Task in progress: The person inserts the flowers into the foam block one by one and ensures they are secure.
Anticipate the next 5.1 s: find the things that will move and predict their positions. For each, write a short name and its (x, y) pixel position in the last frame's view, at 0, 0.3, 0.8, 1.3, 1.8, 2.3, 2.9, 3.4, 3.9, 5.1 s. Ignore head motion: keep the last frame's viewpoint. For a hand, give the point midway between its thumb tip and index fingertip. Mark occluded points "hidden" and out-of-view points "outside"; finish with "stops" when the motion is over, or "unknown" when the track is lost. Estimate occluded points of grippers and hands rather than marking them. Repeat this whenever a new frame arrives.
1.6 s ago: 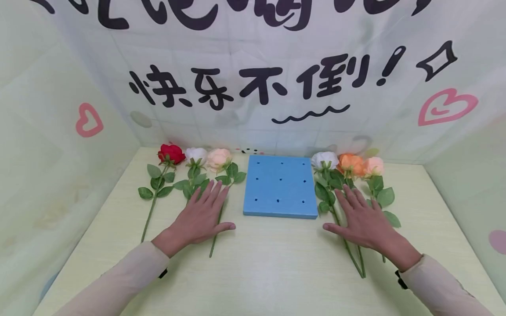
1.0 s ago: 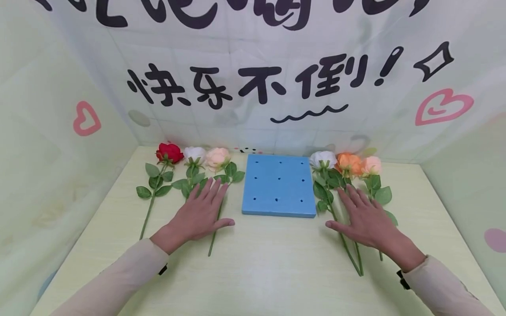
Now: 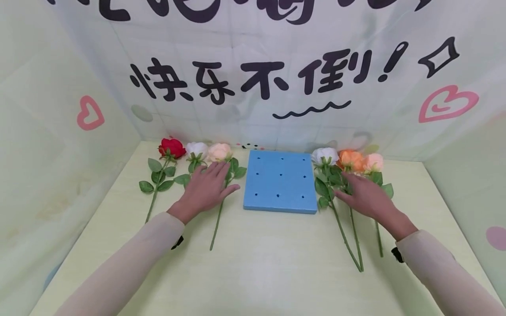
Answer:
white rose: (330, 199) (330, 199) (330, 199) (330, 199) (330, 199) (331, 199) (331, 195) (338, 180) (343, 167) (354, 146)
left hand: (226, 175) (232, 171) (236, 170) (236, 173) (239, 179) (241, 182) stops
right hand: (329, 182) (328, 178) (327, 185) (325, 191) (319, 199) (319, 200) (321, 196) (325, 183) (331, 172) (336, 155)

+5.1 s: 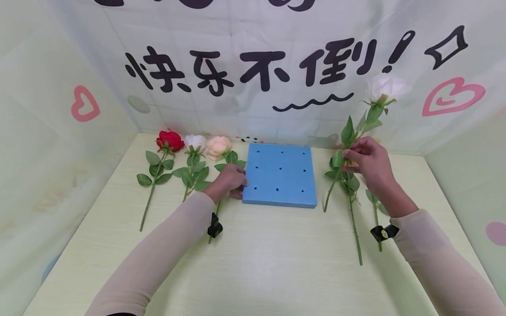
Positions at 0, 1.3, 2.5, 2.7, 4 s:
white rose: (356, 140) (364, 103) (353, 96) (350, 97) (341, 101)
right hand: (337, 150) (338, 118) (328, 108) (326, 107) (318, 115)

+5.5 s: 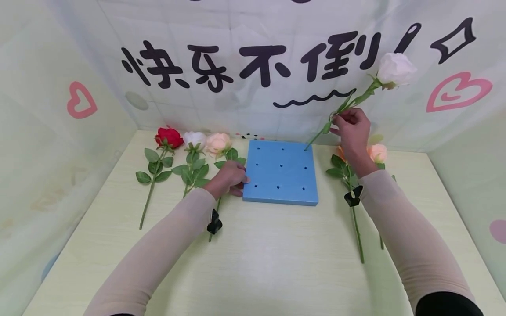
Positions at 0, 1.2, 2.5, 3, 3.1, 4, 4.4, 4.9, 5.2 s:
orange rose: (351, 195) (351, 195) (351, 195) (351, 195) (351, 195) (351, 194) (351, 194) (352, 189) (356, 181)
right hand: (328, 115) (343, 122) (346, 157) (341, 166) (340, 169) (337, 179) (339, 179) (342, 174) (345, 167)

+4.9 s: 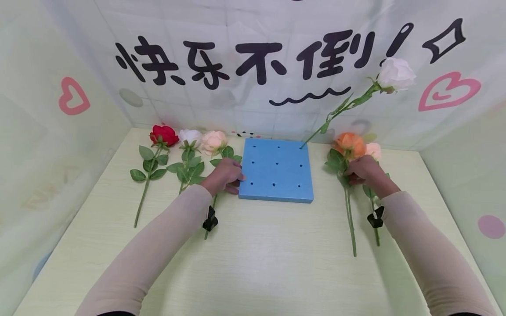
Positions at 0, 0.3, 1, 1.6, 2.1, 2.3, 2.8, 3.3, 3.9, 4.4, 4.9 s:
orange rose: (346, 186) (350, 178) (359, 164) (371, 148) (382, 136) (386, 132) (393, 127) (394, 121) (374, 114) (365, 113) (360, 116)
right hand: (337, 172) (340, 165) (350, 153) (365, 139) (376, 131) (379, 129) (385, 126) (381, 118) (361, 112) (351, 112) (342, 116)

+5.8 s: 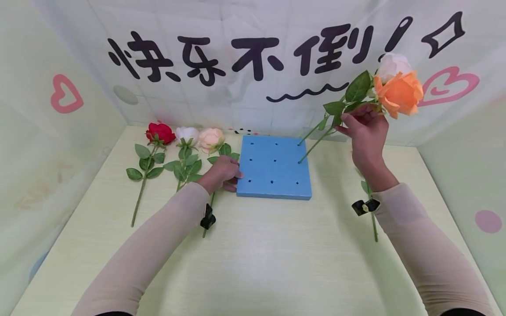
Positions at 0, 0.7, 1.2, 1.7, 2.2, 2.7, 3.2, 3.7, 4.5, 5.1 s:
right hand: (337, 111) (336, 111) (337, 112) (338, 113) (338, 113) (341, 114) (343, 112) (359, 117) (370, 142) (365, 157)

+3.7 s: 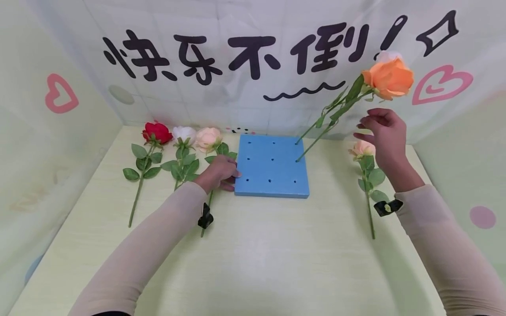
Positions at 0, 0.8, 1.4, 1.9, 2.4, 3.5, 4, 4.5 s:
small pale pink rose: (366, 183) (366, 183) (366, 183) (366, 183) (366, 182) (368, 180) (374, 171) (380, 162)
right hand: (355, 116) (366, 140) (362, 155) (356, 163) (355, 169) (358, 170) (366, 160) (372, 150)

